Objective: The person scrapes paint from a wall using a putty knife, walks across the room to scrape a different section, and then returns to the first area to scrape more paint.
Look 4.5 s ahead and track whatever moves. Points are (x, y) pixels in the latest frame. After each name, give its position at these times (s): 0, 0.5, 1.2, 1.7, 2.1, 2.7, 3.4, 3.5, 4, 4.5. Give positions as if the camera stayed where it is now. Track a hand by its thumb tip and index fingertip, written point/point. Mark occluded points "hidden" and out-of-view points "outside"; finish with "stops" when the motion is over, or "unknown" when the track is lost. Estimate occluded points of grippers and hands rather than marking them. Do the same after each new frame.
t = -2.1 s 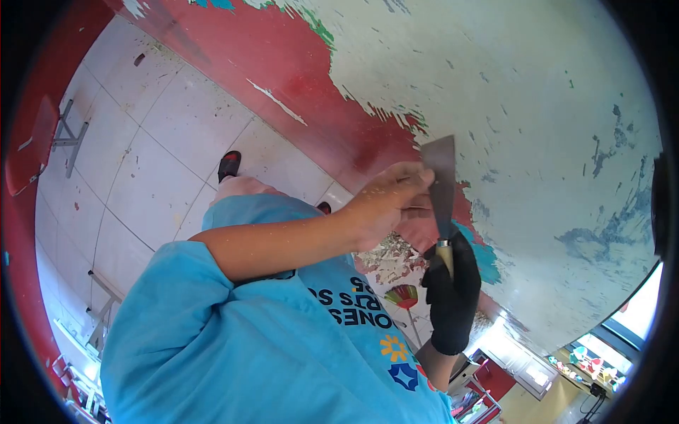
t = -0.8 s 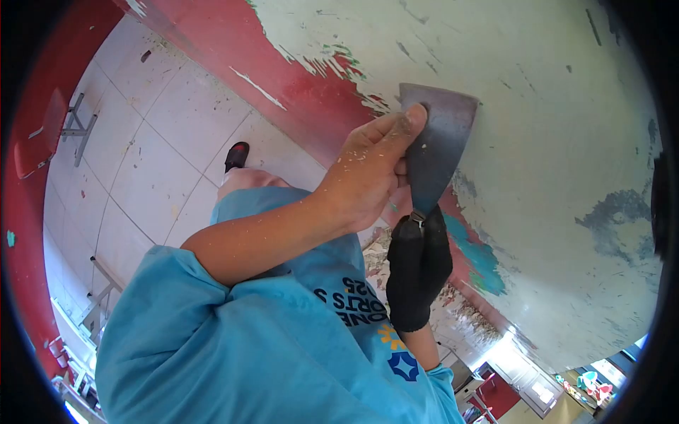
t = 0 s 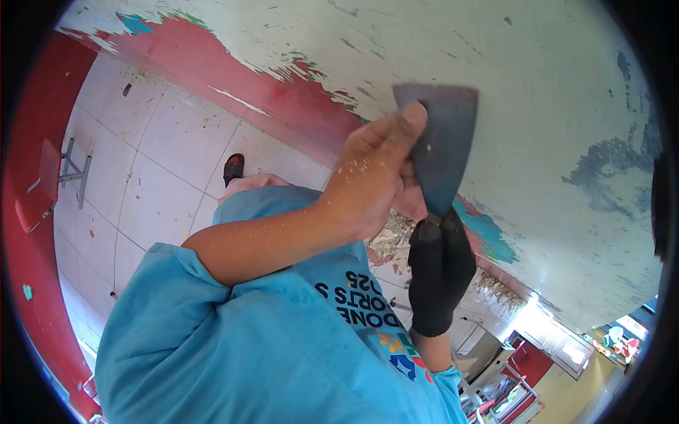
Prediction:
metal putty knife with wooden handle: (440, 175) (415, 155) (354, 130) (369, 136) (362, 146) (379, 148) (365, 131) (370, 139) (370, 123) (361, 124)
left hand: (407, 102)/(432, 127) (379, 97)/(411, 119) (304, 75)/(350, 97) (321, 85)/(362, 111) (325, 90)/(363, 116) (330, 91)/(373, 104) (323, 90)/(372, 103) (328, 91)/(378, 104) (325, 89)/(371, 100) (319, 88)/(366, 97)
right hand: (427, 223)/(429, 202) (414, 212)/(418, 193) (361, 186)/(371, 160) (378, 204)/(394, 184) (364, 202)/(377, 180) (377, 203)/(393, 184) (372, 201)/(386, 173) (375, 207)/(390, 177) (385, 202)/(403, 178) (369, 193)/(385, 167)

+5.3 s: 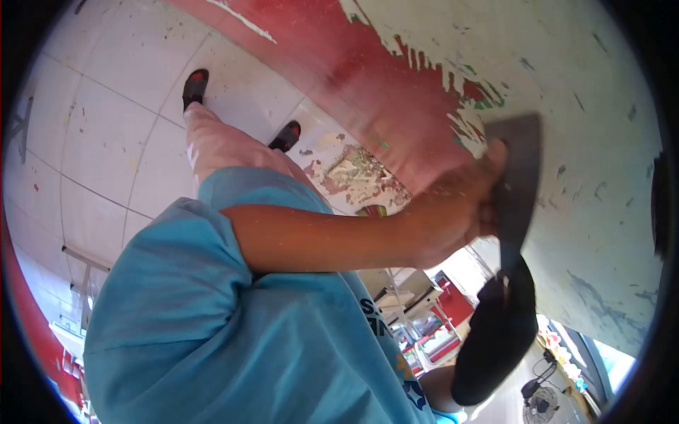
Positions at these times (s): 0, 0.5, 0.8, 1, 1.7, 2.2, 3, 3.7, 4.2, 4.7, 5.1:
metal putty knife with wooden handle: (513, 212) (527, 218) (520, 233) (532, 235) (569, 236) (483, 271) (413, 283) (433, 218) (464, 211) (480, 208) (472, 197)
left hand: (489, 140)/(520, 181) (494, 140)/(531, 193) (491, 143)/(521, 178) (557, 266)/(535, 214) (567, 317)/(553, 254) (516, 220)/(507, 204) (498, 231)/(425, 251) (455, 194)/(438, 189) (479, 170)/(473, 187) (477, 166)/(486, 187) (466, 151)/(478, 170)
right hand: (489, 289)/(502, 264) (531, 302)/(538, 260) (535, 328)/(506, 279) (549, 332)/(531, 343) (559, 355)/(550, 325) (498, 323)/(479, 309) (398, 303)/(382, 280) (401, 259)/(405, 233) (438, 251)/(458, 230) (464, 249)/(479, 226) (453, 246)/(467, 215)

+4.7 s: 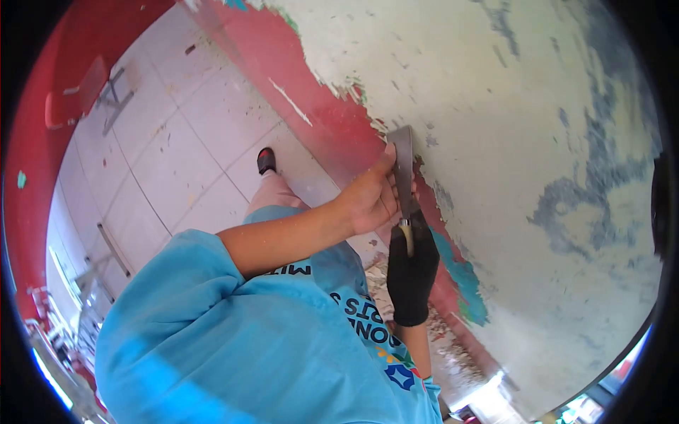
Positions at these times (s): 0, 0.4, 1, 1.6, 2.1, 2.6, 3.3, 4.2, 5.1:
metal putty knife with wooden handle: (404, 185) (390, 172) (397, 177) (407, 183) (402, 175) (407, 184) (406, 181) (389, 161) (412, 189)
left hand: (389, 147)/(408, 170) (374, 135)/(393, 153) (380, 139)/(407, 161) (381, 136)/(411, 157) (378, 134)/(404, 154) (381, 140)/(406, 163) (379, 131)/(403, 154) (366, 126)/(392, 147) (389, 145)/(414, 166)
right hand: (399, 233)/(411, 208) (382, 221)/(393, 193) (390, 228)/(402, 211) (394, 238)/(408, 221) (387, 229)/(404, 212) (391, 239)/(411, 229) (391, 233)/(408, 214) (380, 206)/(397, 193) (396, 241)/(411, 231)

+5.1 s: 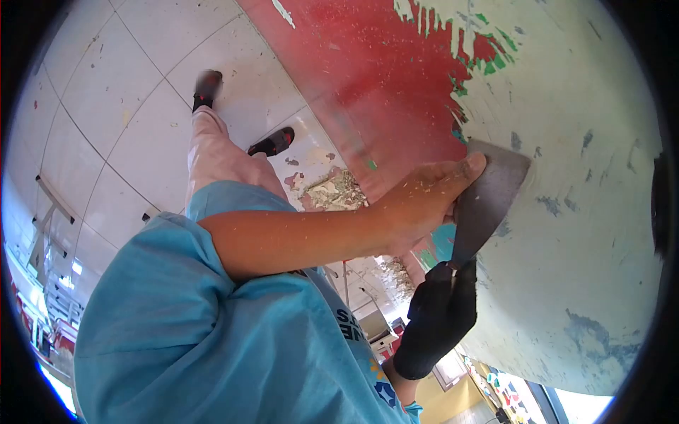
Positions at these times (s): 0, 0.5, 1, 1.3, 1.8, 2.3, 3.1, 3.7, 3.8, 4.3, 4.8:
metal putty knife with wooden handle: (478, 217) (468, 200) (475, 217) (474, 220) (474, 234) (475, 213) (472, 208) (337, 183) (330, 180) (246, 178) (193, 191)
left hand: (474, 146)/(489, 183) (457, 139)/(468, 181) (468, 142)/(479, 182) (466, 144)/(486, 183) (475, 166)/(488, 197) (467, 157)/(481, 184) (467, 150)/(480, 174) (288, 102)/(305, 106) (294, 122)/(307, 126) (268, 86)/(268, 90) (159, 119)/(170, 109)
right hand: (437, 272)/(451, 253) (430, 261)/(450, 239) (431, 273)/(451, 252) (428, 271)/(449, 253) (436, 283)/(455, 262) (437, 268)/(455, 247) (434, 261)/(455, 238) (340, 228)/(335, 211) (339, 229)/(333, 208) (252, 240)/(245, 237) (221, 246)/(213, 216)

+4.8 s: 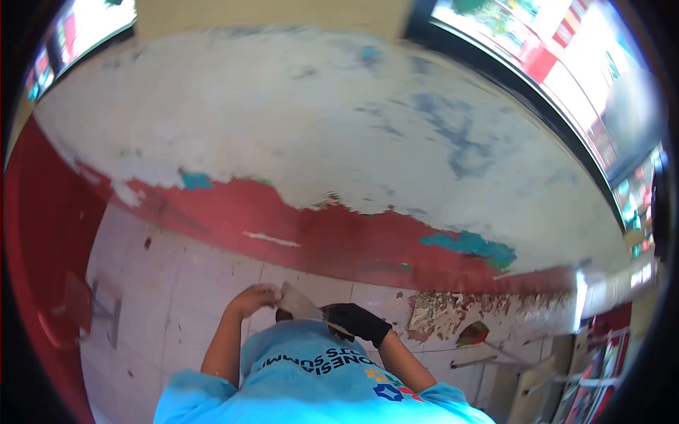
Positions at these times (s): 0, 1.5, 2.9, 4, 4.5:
left hand: (279, 297)/(280, 297) (307, 311)/(303, 312) (276, 306)/(273, 309) (403, 299)/(394, 300) (404, 299)/(394, 300)
right hand: (328, 313)/(322, 314) (391, 394)/(387, 398) (373, 403)/(373, 411) (431, 394)/(425, 398) (441, 395)/(437, 402)

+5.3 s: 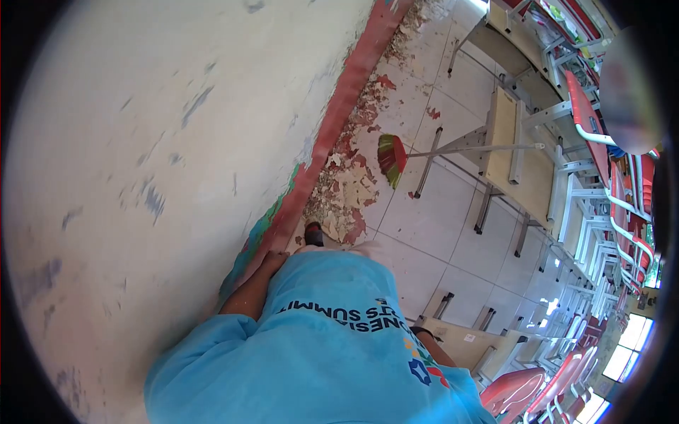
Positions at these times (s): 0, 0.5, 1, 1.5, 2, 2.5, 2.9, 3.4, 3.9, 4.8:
metal putty knife with wooden handle: hidden hidden (436, 181) (401, 186) (359, 249) (366, 221) (330, 148) (327, 139) (329, 134) (325, 141)
left hand: (288, 253)/(283, 255) (306, 220)/(305, 225) (352, 213)/(346, 220) (339, 251)/(334, 258) (318, 279)/(313, 281) (308, 282)/(307, 284) (306, 166)/(312, 172) (320, 132)/(320, 129) (324, 126)/(322, 122) (320, 130)/(321, 127)
right hand: (400, 340)/(402, 341) (441, 264)/(442, 271) (440, 189)/(444, 197) (409, 190)/(409, 195) (374, 251)/(371, 245) (372, 241)/(370, 234) (331, 167)/(326, 154) (330, 164)/(335, 149) (333, 174)/(336, 158) (330, 166)/(331, 151)

